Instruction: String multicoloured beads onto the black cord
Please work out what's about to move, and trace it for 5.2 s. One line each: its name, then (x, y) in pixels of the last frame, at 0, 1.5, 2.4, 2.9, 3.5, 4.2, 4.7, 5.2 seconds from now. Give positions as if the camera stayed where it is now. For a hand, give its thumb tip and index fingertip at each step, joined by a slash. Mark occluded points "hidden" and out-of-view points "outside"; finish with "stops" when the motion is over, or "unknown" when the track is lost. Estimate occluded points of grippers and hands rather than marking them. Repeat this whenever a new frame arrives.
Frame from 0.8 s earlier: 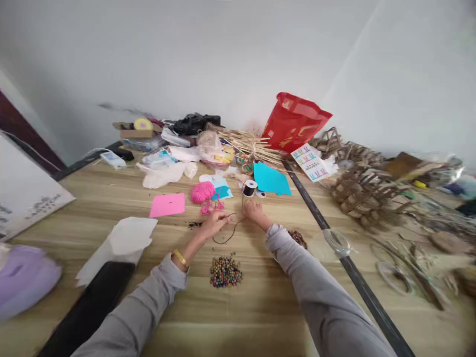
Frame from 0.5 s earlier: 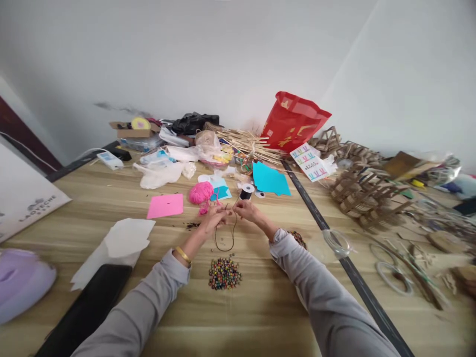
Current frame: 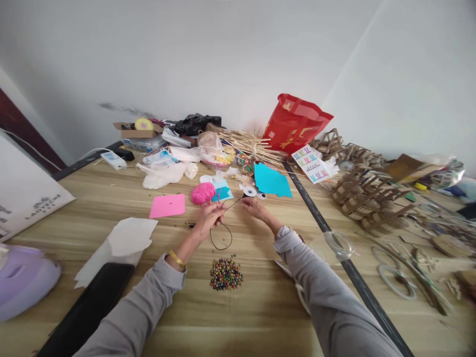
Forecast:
black cord: (226, 248) (224, 227) (231, 250) (232, 239) (246, 250) (271, 268) (264, 265) (273, 252)
left hand: (226, 212)/(228, 209) (214, 238)/(221, 237) (225, 269)/(229, 275) (211, 245)/(219, 246) (202, 237)/(208, 237) (250, 270)/(254, 269) (235, 289)/(235, 296) (233, 278)/(236, 285)

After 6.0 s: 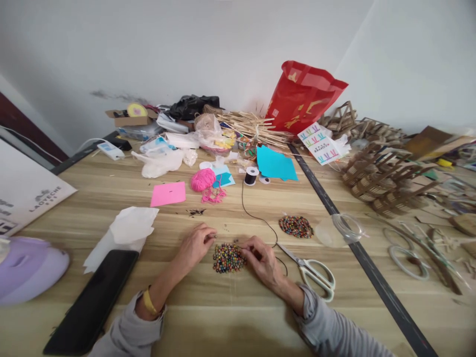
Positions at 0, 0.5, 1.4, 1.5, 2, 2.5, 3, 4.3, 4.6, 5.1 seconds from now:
small coloured bead: hidden (216, 233) (234, 254) (235, 255) (234, 256) (236, 257) (236, 257) (235, 263) (236, 265) hidden
left hand: (212, 238)/(217, 236) (217, 235)/(217, 237) (236, 260)/(233, 255) (236, 262)/(233, 256) (235, 262)/(235, 258) (235, 263)/(235, 257) (236, 264)/(235, 259) (237, 266)/(233, 260) (237, 267)/(233, 264) (238, 268)/(233, 268)
right hand: (243, 249)/(242, 253) (243, 249)/(242, 254) (243, 260)/(242, 265) (242, 261)/(241, 266) (241, 263)/(241, 268) (240, 263)/(241, 268) (240, 263)/(240, 268) (238, 265)/(238, 265) (237, 268)/(239, 265) (242, 279)/(246, 279)

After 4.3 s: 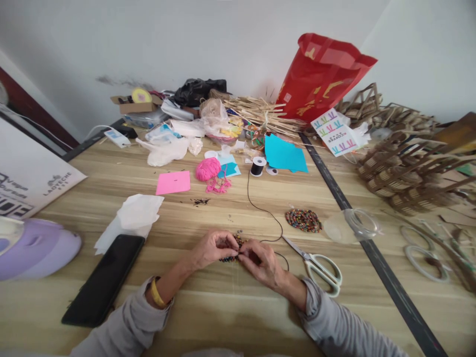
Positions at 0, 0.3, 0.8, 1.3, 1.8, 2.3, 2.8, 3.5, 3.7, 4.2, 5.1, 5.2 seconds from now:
left hand: (239, 257)/(236, 251) (240, 258)/(236, 254) (241, 259)/(236, 258) (241, 257)/(237, 258) (244, 265)/(247, 234) (246, 261)/(248, 231) (242, 248)/(244, 226) (243, 254)/(246, 261) (242, 252)/(243, 262) (239, 249)/(240, 258) (243, 229)/(241, 234) (243, 229)/(241, 234)
right hand: (241, 256)/(240, 256) (239, 259)/(241, 256) (244, 270)/(249, 270) (241, 261)/(241, 262) (259, 235)/(260, 232) (256, 241)/(252, 240) (259, 233)/(259, 236) (249, 258)/(246, 261) (247, 258)/(246, 260) (247, 255)/(244, 258) (248, 249)/(248, 253) (248, 249)/(248, 253)

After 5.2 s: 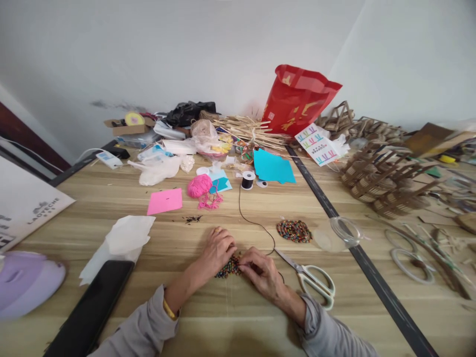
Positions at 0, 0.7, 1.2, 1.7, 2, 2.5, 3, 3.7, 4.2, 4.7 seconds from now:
small coloured bead: hidden (229, 259) (232, 267) (235, 270) stops
left hand: (235, 246)/(234, 250) (226, 260)/(227, 260) (231, 270)/(230, 269) stops

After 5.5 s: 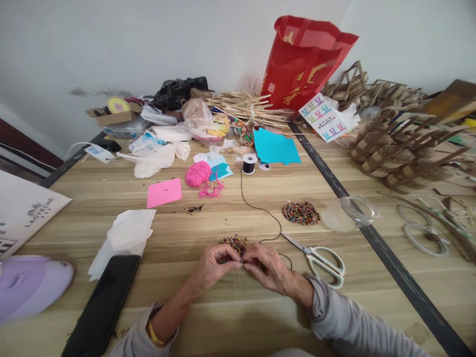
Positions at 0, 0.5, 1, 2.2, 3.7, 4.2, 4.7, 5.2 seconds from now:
small coloured bead: hidden hidden hidden hidden (227, 258) (236, 261) stops
left hand: (243, 265)/(238, 264) (241, 263)/(238, 267) (242, 265)/(240, 268) (218, 244)/(216, 266) (227, 261)/(227, 260) (236, 267)/(233, 263) (236, 263)/(233, 261) (236, 258)/(235, 261)
right hand: (246, 265)/(244, 265) (259, 273)/(259, 277) (245, 274)/(244, 267) (247, 256)/(245, 257) (246, 261)/(244, 262) (244, 267)/(243, 270) (246, 262)/(243, 264) (247, 263)/(242, 262)

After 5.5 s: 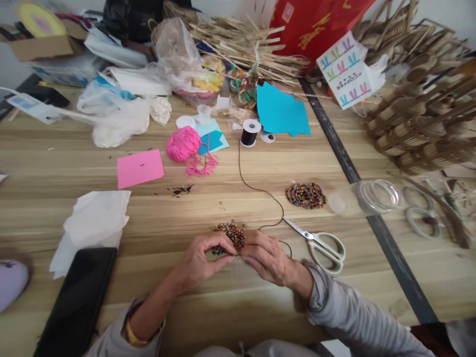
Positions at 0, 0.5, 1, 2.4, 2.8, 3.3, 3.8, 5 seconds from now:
black cord: (282, 207) (282, 216) (281, 220) stops

